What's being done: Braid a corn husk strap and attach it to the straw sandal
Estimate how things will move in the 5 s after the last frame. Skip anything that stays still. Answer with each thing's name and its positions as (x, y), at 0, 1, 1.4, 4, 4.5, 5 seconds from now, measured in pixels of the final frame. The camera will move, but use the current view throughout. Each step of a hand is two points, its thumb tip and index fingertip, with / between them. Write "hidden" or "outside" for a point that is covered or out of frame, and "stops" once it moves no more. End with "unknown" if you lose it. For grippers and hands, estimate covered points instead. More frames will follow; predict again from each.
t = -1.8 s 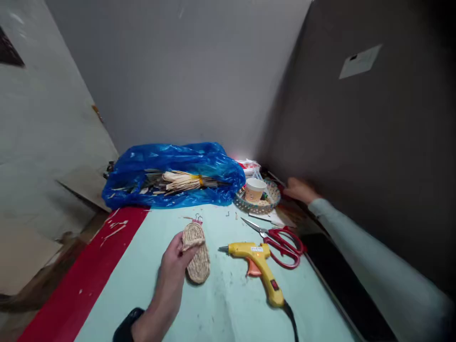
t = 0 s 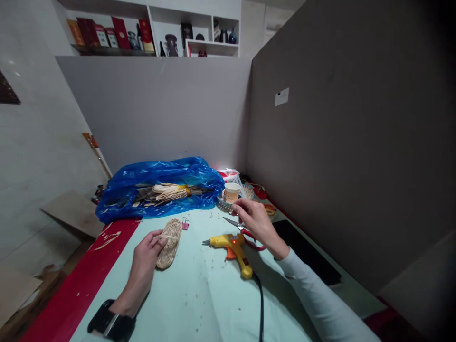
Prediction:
woven straw sandal: (169, 243) (165, 251) (161, 246) (156, 249) (154, 248) (150, 251)
right hand: (236, 206)/(235, 214) (238, 226)/(246, 236) (231, 228)/(238, 242) (168, 250)/(170, 247) (169, 253)/(169, 250) (164, 257)/(165, 250)

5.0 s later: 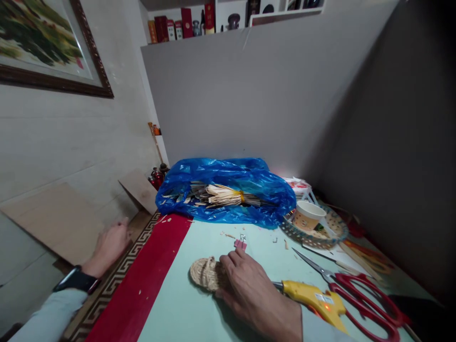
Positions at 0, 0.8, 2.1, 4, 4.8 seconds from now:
woven straw sandal: (209, 275) (206, 247) stops
left hand: (144, 222)/(143, 213) (258, 246)/(253, 226) (304, 284)/(294, 262) (230, 192)/(229, 186) (230, 191)/(230, 185)
right hand: (223, 286)/(223, 275) (263, 275)/(259, 270) (317, 283)/(308, 293) unknown

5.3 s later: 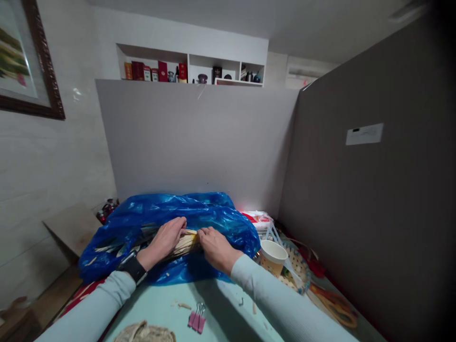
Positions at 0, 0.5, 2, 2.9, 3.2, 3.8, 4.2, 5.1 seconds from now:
wide corn husk leaf: hidden hidden hidden hidden (149, 216) (195, 275) outside outside
left hand: (189, 233)/(189, 225) (190, 233)/(191, 224) (185, 231)/(186, 222) (177, 241)/(179, 234) (135, 224)/(139, 225) (205, 286)/(205, 279) outside outside
right hand: (197, 249)/(197, 239) (201, 237)/(201, 230) (195, 240)/(196, 231) (199, 241)/(200, 233) (199, 240)/(200, 233) (218, 248)/(204, 250) outside outside

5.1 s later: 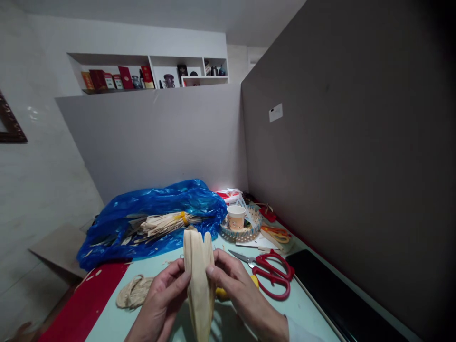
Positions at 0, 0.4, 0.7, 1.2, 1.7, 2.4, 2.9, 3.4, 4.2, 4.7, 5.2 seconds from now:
wide corn husk leaf: (200, 282) (202, 282) (200, 280) (197, 283) (201, 286) (205, 283) (205, 279) (192, 292) (188, 303) (191, 306) (194, 308)
left hand: (195, 268)/(199, 263) (195, 267)/(190, 273) (193, 269)/(194, 259) (191, 262)/(198, 256) (209, 288)/(210, 279) (208, 287)/(209, 285) (199, 272)/(203, 267) (193, 269)/(194, 250) (197, 271)/(196, 264) (190, 267)/(193, 254) (187, 262)/(190, 254)
right hand: (206, 266)/(204, 271) (200, 280)/(195, 265) (202, 279)/(195, 265) (201, 271)/(204, 276) (201, 270)/(200, 266) (204, 264)/(200, 258) (203, 270)/(199, 270) (195, 282)/(193, 279) (196, 278)/(208, 294) (200, 276)/(212, 292) (203, 270)/(213, 283)

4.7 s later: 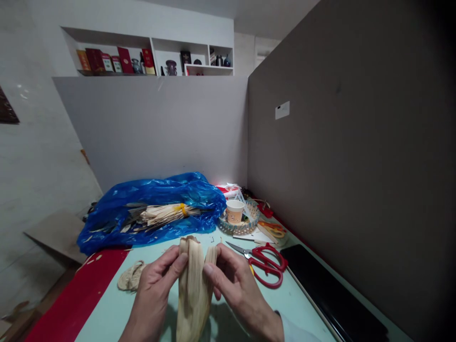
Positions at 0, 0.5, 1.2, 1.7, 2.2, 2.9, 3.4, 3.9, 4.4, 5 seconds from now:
wide corn husk leaf: (194, 290) (197, 291) (189, 296) (168, 279) (158, 283) (200, 290) (201, 288) (200, 285) (200, 282) (200, 287)
narrow corn husk strip: hidden hidden hidden hidden (289, 196) (251, 235) stops
left hand: (193, 255)/(195, 243) (191, 250)/(193, 243) (201, 258)/(204, 253) (181, 241)/(176, 248) (174, 234)/(178, 255) (208, 267)/(213, 272) (205, 261)/(207, 272) (201, 257)/(195, 260) (215, 271)/(198, 263) (211, 265)/(207, 252)

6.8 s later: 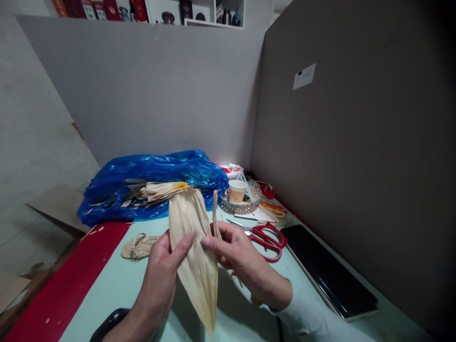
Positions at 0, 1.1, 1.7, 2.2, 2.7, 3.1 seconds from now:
wide corn husk leaf: (195, 252) (202, 257) (203, 259) (202, 263) (203, 257) (199, 246)
left hand: (197, 230)/(196, 222) (205, 236)/(207, 225) (212, 245)/(209, 233) (208, 241)/(212, 231) (210, 238)/(206, 226) (205, 233)/(204, 226)

